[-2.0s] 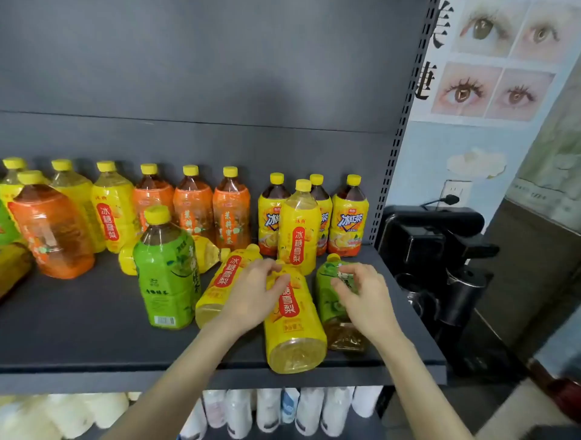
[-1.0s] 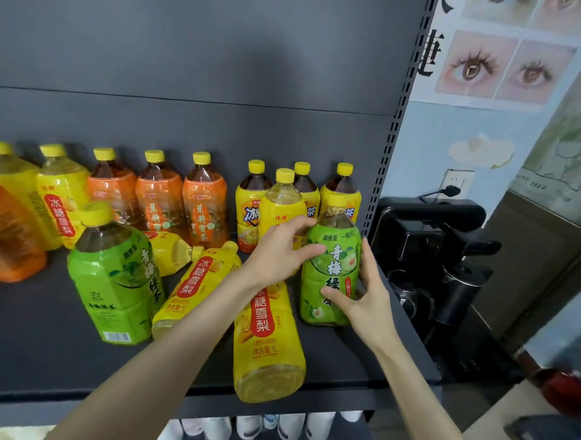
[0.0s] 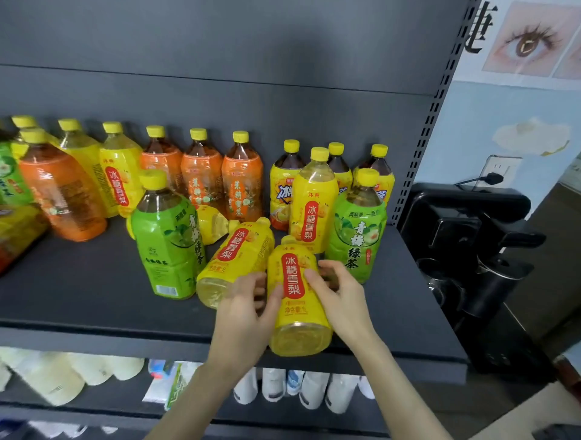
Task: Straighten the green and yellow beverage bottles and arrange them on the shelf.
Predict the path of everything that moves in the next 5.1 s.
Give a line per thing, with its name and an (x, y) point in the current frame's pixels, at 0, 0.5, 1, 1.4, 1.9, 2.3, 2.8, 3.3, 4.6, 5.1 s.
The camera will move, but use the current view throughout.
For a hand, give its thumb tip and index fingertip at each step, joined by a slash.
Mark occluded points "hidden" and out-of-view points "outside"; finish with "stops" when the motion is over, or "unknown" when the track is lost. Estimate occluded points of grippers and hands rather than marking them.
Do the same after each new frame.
yellow pear drink bottle: (296, 295) (289, 294) (308, 252) (313, 242) stops
yellow pear drink bottle: (236, 260) (236, 260) (236, 260) (236, 260) (236, 260) (233, 262) (225, 263) (237, 246) (230, 238) (230, 238)
left hand: (282, 284)/(270, 273) (283, 310)/(283, 304) (294, 292)/(287, 251) (296, 280)/(281, 244) (223, 285)/(226, 288) (202, 272)/(200, 289) (206, 292)/(200, 285) (209, 305)/(208, 268) (61, 259)/(62, 256) (57, 226)/(64, 220)
right hand: (305, 269)/(313, 259) (302, 286)/(303, 271) (312, 278)/(335, 242) (316, 269)/(336, 238) (290, 285)/(290, 280) (238, 250)/(256, 252) (225, 274)/(245, 257) (242, 269)/(261, 236) (119, 262)/(119, 259) (94, 241)/(103, 236)

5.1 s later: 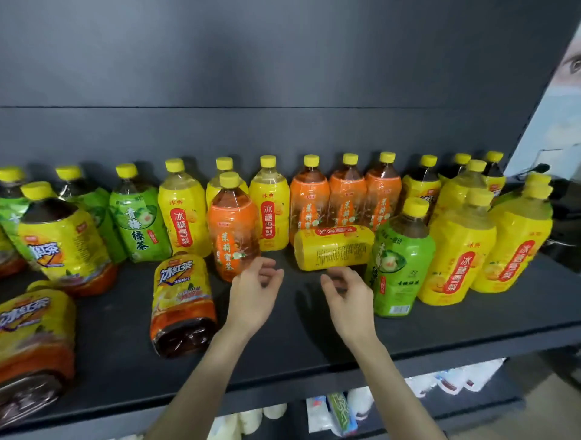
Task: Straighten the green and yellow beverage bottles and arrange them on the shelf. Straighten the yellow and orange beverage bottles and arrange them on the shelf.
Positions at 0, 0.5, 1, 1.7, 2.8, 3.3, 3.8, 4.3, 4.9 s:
yellow pear drink bottle: (334, 247) (335, 244) (329, 254) (297, 227) (304, 225) stops
lemon iced tea bottle: (182, 302) (182, 302) (182, 302) (182, 302) (182, 302) (182, 302) (182, 301) (170, 257) (172, 245)
left hand: (280, 267)/(276, 261) (301, 233)/(293, 230) (302, 252)/(299, 248) (291, 277)/(285, 257) (259, 258)/(257, 249) (158, 275)/(149, 270) (166, 269)/(172, 277) (154, 255)/(145, 235) (155, 251)/(146, 229)
right hand: (324, 275)/(325, 269) (322, 252)/(349, 250) (330, 245)/(353, 245) (304, 252)/(323, 219) (306, 256)/(305, 251) (202, 278)/(206, 276) (178, 285)/(185, 283) (177, 285)/(194, 244) (179, 277)/(199, 237)

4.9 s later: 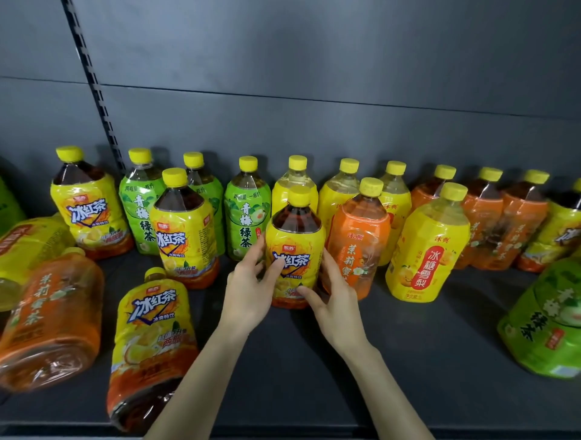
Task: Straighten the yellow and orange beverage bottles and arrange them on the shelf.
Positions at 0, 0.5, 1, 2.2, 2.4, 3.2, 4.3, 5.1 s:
lemon iced tea bottle: (153, 347) (153, 347) (169, 342) (208, 262) (208, 263) (214, 262) stops
orange jasmine tea bottle: (53, 319) (53, 319) (53, 319) (53, 319) (53, 319) (57, 318) (87, 252) (106, 244)
left hand: (283, 258)/(270, 230) (183, 268)/(180, 262) (150, 286)/(137, 277) (185, 265)/(180, 220) (178, 269)/(172, 223) (31, 275)/(32, 264) (45, 244)/(62, 190) (31, 257)/(45, 237)
right hand: (298, 287)/(320, 246) (264, 294)/(261, 287) (154, 310)/(169, 306) (211, 292)/(235, 246) (214, 296)/(236, 258) (39, 302)/(59, 286) (76, 297)/(125, 245) (106, 296)/(116, 277)

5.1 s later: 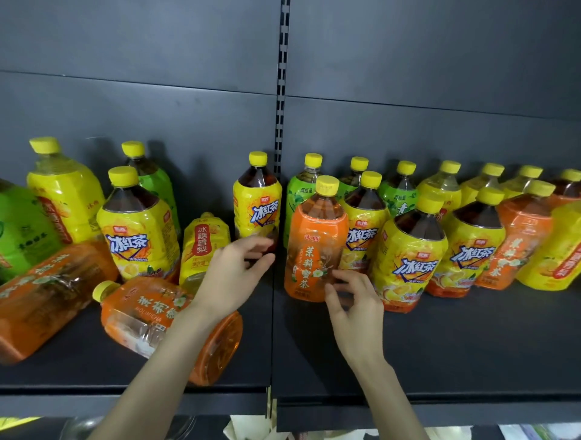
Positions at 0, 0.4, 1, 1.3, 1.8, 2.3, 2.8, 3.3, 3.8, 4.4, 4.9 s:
yellow pear drink bottle: (203, 249) (203, 249) (213, 259) (235, 274) (229, 248) (235, 228) stops
orange jasmine tea bottle: (168, 327) (168, 327) (168, 327) (168, 327) (168, 327) (168, 327) (168, 327) (164, 336) (210, 287) (260, 260) (269, 264)
left hand: (271, 252)/(272, 234) (186, 252)/(184, 249) (202, 253)/(200, 261) (226, 242)/(206, 242) (221, 231)/(206, 196) (222, 238)/(214, 189) (183, 259)/(178, 239) (135, 297)/(120, 296) (184, 272)/(162, 226) (241, 261)/(235, 211) (189, 284)/(194, 270)
right hand: (328, 285)/(332, 269) (251, 273)/(249, 267) (220, 263)/(229, 256) (241, 276)/(245, 264) (235, 289)/(253, 251) (233, 274)/(255, 230) (227, 281)/(234, 266) (166, 318)/(177, 319) (227, 312)/(237, 277) (255, 304)/(276, 266) (254, 311)/(258, 299)

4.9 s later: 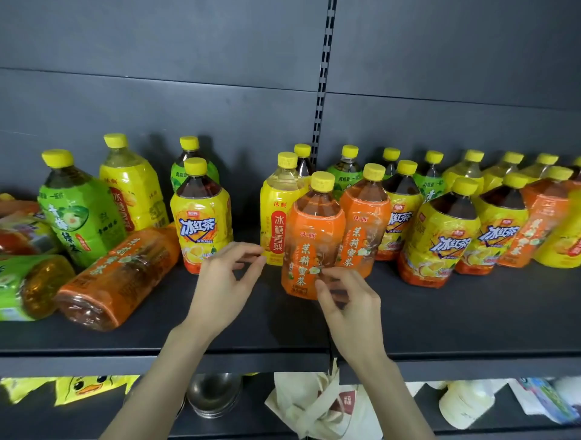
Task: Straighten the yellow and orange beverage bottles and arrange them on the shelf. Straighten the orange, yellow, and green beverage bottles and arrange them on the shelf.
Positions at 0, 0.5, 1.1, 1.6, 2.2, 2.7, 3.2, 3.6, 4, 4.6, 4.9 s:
orange jasmine tea bottle: (121, 276) (121, 276) (128, 274) (127, 245) (143, 222) stops
lemon iced tea bottle: (25, 234) (25, 234) (25, 234) (25, 234) (25, 234) (25, 234) (25, 234) (25, 234) (24, 223) (26, 216) (14, 186)
left hand: (262, 258)/(265, 246) (106, 246)/(107, 239) (111, 247)/(121, 246) (103, 261)/(109, 234) (134, 254)/(121, 231) (89, 251)/(97, 238) outside outside (39, 189)/(56, 192) (36, 189)/(51, 194) (8, 178)/(22, 157)
right hand: (318, 281)/(320, 271) (176, 260)/(174, 254) (129, 248)/(167, 246) (134, 249)/(167, 217) (149, 246)/(173, 206) (141, 247)/(148, 236) (8, 222)/(12, 217) outside (13, 211)/(60, 197) (2, 218)/(58, 187) (15, 208)/(57, 159)

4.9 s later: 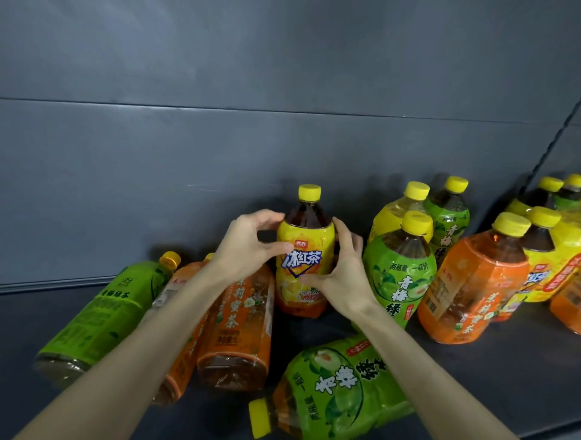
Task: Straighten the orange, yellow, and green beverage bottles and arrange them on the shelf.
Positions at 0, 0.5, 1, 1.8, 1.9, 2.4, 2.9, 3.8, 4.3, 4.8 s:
green plum tea bottle: (336, 386) (336, 386) (336, 386) (355, 395) (358, 403) (367, 398) (358, 345) (329, 303) stops
left hand: (292, 245)/(288, 216) (292, 250)/(291, 216) (292, 289)/(294, 276) (330, 365)/(303, 357) (329, 372)/(303, 364) (369, 392)/(300, 362) (378, 308)/(329, 252) (347, 301)/(308, 246) (245, 337)/(246, 328) (130, 298)/(127, 287)
right hand: (297, 279)/(329, 215) (300, 277)/(329, 221) (329, 300)/(332, 277) (383, 390)/(368, 343) (405, 407)/(373, 342) (418, 407)/(399, 345) (394, 376)/(385, 326) (341, 345)/(353, 319) (315, 367)/(311, 359) (189, 304)/(195, 295)

